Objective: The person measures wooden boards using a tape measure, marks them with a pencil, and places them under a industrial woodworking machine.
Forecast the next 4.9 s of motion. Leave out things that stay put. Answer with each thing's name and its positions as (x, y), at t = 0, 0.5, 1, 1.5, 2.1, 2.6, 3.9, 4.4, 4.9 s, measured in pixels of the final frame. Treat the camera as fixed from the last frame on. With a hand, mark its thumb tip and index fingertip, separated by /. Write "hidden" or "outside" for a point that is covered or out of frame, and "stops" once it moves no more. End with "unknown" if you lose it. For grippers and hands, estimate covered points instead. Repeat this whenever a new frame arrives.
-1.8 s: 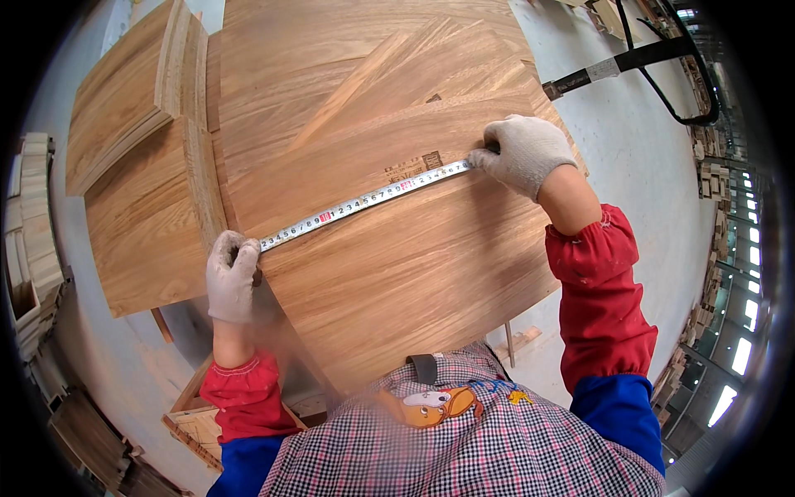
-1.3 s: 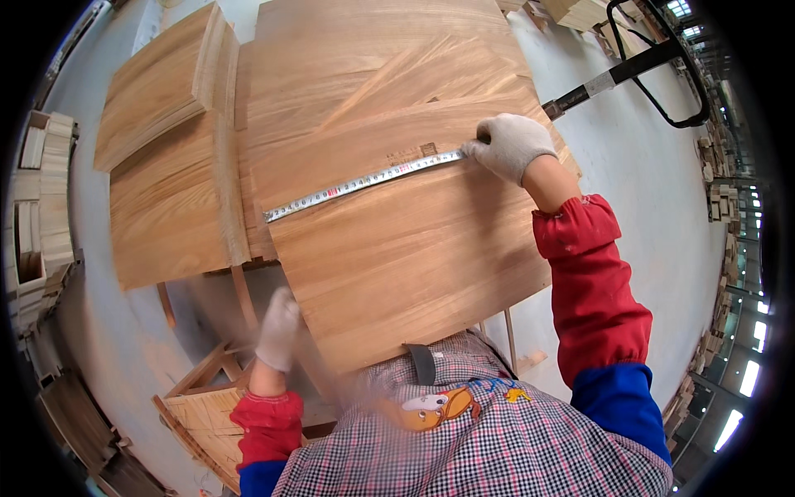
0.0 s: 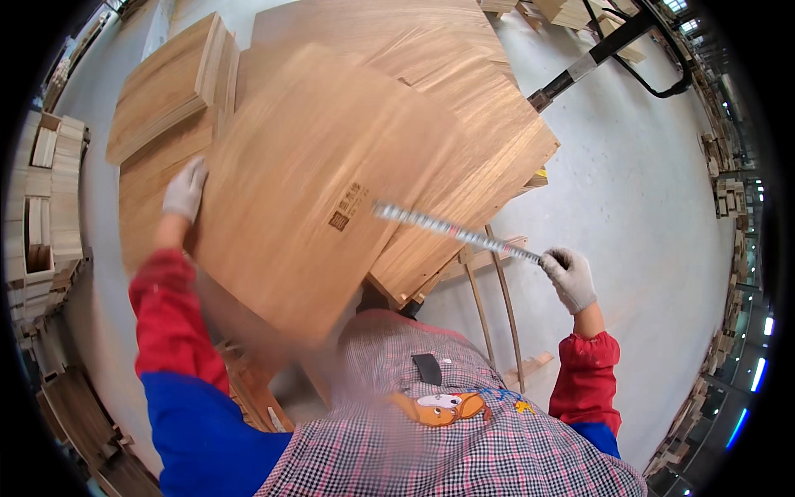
green tape measure: (555, 261) (534, 251) (500, 217) (490, 214) (486, 217) (485, 218) (524, 225) (438, 265) (474, 285)
wooden board with logo: (320, 186) (365, 161) (358, 179) (358, 179) (358, 179) (358, 179) (358, 179) (367, 187) (401, 220)
left hand: (203, 168)/(199, 158) (280, 72)/(278, 59) (235, 259)/(238, 256) (240, 258)/(238, 260) (243, 272)/(234, 260) (242, 270)/(234, 258) (277, 301)/(269, 292) (233, 229)/(226, 220) (245, 298)/(255, 293)
right hand: (544, 257)/(544, 266) (496, 243)/(505, 241) (449, 204)/(461, 202) (437, 190)/(453, 187) (434, 184)/(450, 185) (433, 185)/(449, 184) (517, 226)/(518, 221) (450, 285)/(447, 275) (497, 322)/(482, 309)

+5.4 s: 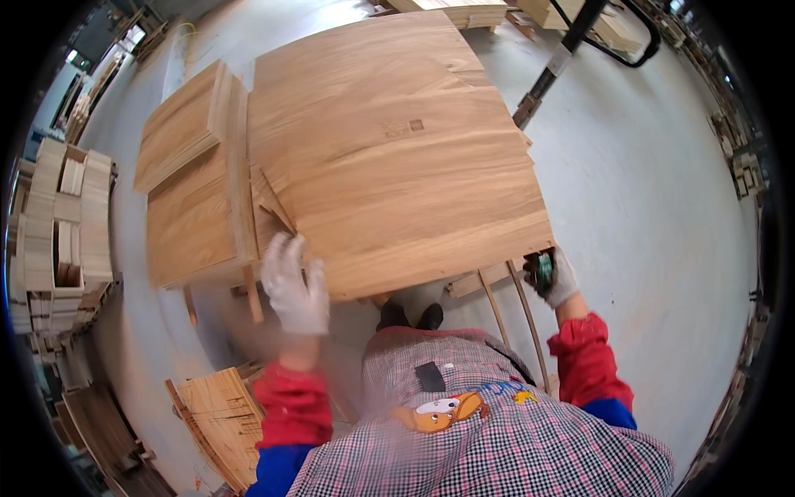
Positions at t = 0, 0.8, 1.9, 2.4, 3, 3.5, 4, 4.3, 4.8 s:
green tape measure: (539, 270) (502, 298) hidden outside stops
wooden board with logo: (404, 186) (386, 159) (386, 159) (386, 159) (386, 159) (386, 159) (386, 159) hidden hidden
wooden board: (190, 221) (190, 221) (190, 221) (190, 221) (185, 239) (200, 234) (164, 276) (171, 206) (213, 304)
left hand: (312, 264)/(298, 240) (393, 325)/(370, 290) outside outside (250, 464)/(250, 463) (208, 292)/(211, 293) (175, 320)/(174, 301) (194, 322)/(209, 318) (236, 401)/(234, 390)
right hand: (544, 248)/(538, 244) (478, 273)/(473, 286) (346, 419)/(347, 416) (294, 339)/(295, 333) (231, 297)/(235, 288) (233, 273)/(234, 263) (227, 253)/(206, 242) (199, 160)/(203, 155) (235, 173)/(234, 178)

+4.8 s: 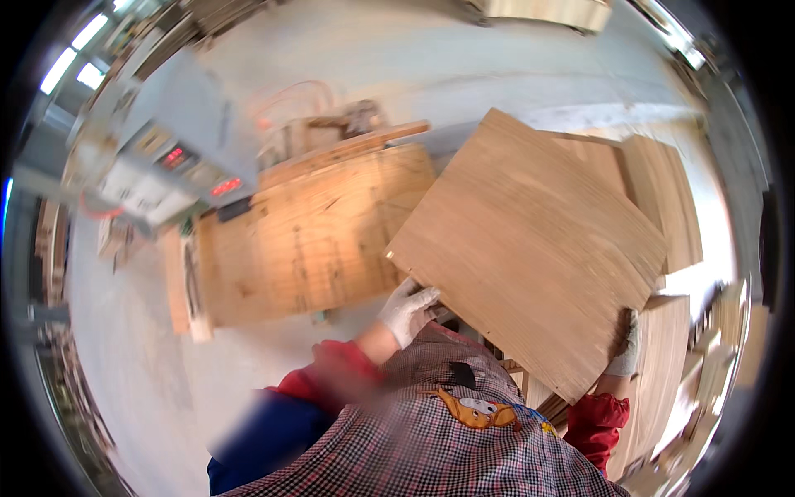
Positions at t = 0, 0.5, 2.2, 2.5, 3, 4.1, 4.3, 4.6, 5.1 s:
wooden board: (528, 248) (354, 276) (307, 242) (303, 249) (292, 251) (279, 258) (271, 260) (271, 258) (266, 255)
left hand: (434, 289)/(438, 272) (302, 350)/(302, 339) (211, 281)/(196, 268) (210, 280)/(196, 267) (208, 280)/(195, 266) (228, 306)/(214, 283) (257, 332)/(247, 296) stops
right hand: (631, 317)/(626, 309) (458, 250)/(459, 238) (379, 306)/(388, 251) (374, 307)/(385, 252) (366, 308)/(378, 255) (320, 317)/(313, 281) stops

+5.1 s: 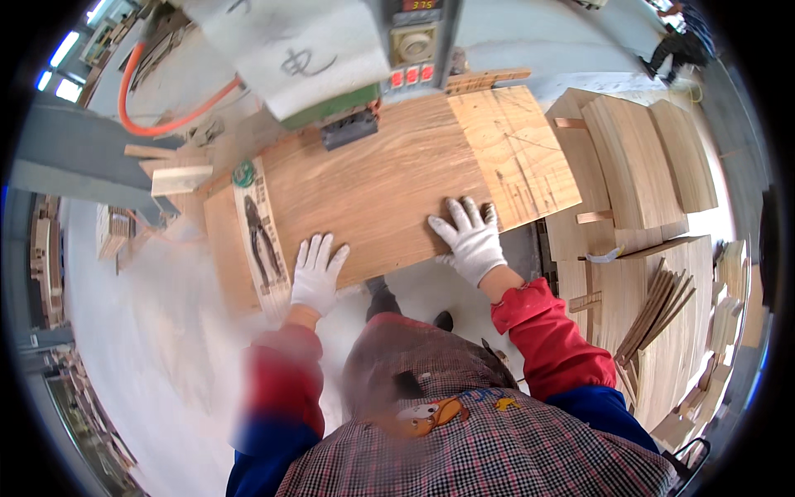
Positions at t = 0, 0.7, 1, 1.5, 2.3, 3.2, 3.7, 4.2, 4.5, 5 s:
wooden board: (373, 193) (378, 181) (377, 181) (376, 188) (370, 194) (502, 206) (665, 315) (642, 362) (652, 361) (650, 352)
left hand: (354, 289)/(344, 246) (349, 286)/(337, 246) (347, 285)/(336, 244) (348, 283)/(339, 243) (356, 285)/(345, 244) (427, 277)/(450, 248) (589, 335)/(612, 333) (632, 338)/(641, 331) (636, 299)/(634, 282) (648, 300)/(645, 299)
right hand: (443, 255)/(434, 216) (438, 258)/(429, 219) (435, 258)/(426, 218) (438, 253)/(431, 216) (440, 255)/(436, 215) (531, 253)/(519, 249) (645, 376)/(637, 372) (619, 437)/(601, 435) (636, 443)/(629, 449) (664, 390)/(655, 396)

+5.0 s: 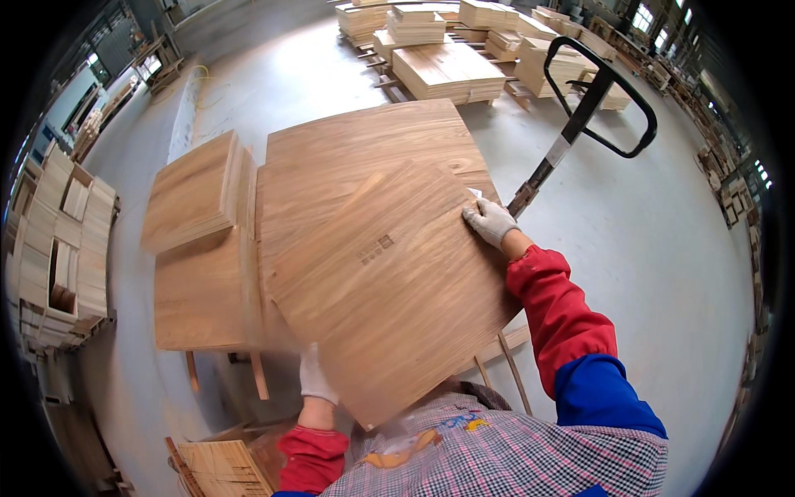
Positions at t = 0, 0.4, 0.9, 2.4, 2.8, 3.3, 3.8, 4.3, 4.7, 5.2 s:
wooden board: (395, 292) (383, 305) (383, 333) (379, 284) (418, 324) (496, 403) (532, 402) (508, 385) stops
left hand: (315, 343)/(319, 333) (291, 345)/(294, 336) (282, 323)/(295, 324) (264, 280)/(269, 272) (265, 293)/(272, 278) (462, 354)/(457, 338) (560, 363)/(559, 349) (540, 359)/(533, 346) (535, 362)/(529, 349) (535, 364)/(540, 350)
right hand: (466, 210)/(478, 210) (472, 258)/(488, 253) (481, 300)/(498, 288) (536, 272)/(536, 248) (545, 324)/(549, 307) (515, 445)/(521, 435) (478, 446)/(472, 439) (465, 409)/(458, 407) (464, 405)/(456, 402) (462, 405)/(452, 403)

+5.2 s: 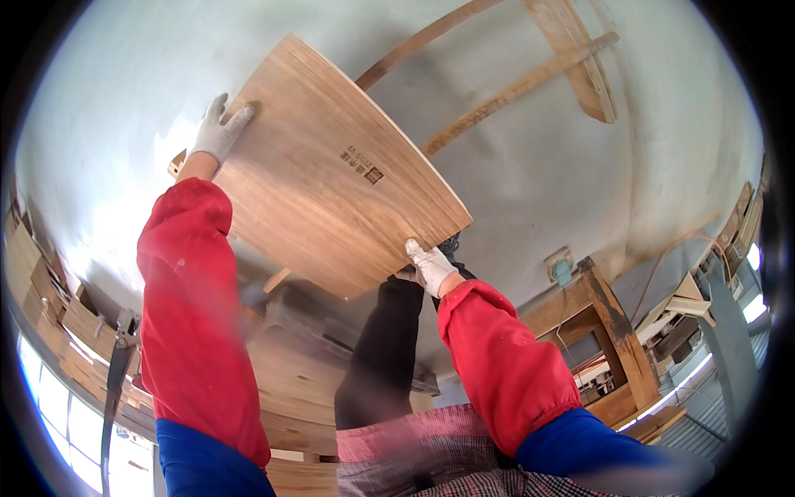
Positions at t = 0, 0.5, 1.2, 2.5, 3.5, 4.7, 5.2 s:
wooden board: (329, 174) (314, 216) stops
stack of wooden boards: (338, 416) (338, 416) (338, 416) (280, 422) (316, 426) (282, 460) (275, 467)
left hand: (252, 108)/(223, 96) (375, 346)/(359, 326) (436, 477)/(423, 460) (338, 495)/(334, 493) (376, 485)/(373, 474) outside outside
right hand: (406, 239)/(406, 235) (484, 281)/(484, 263) (445, 366)/(444, 333) outside/(292, 491) outside outside outside

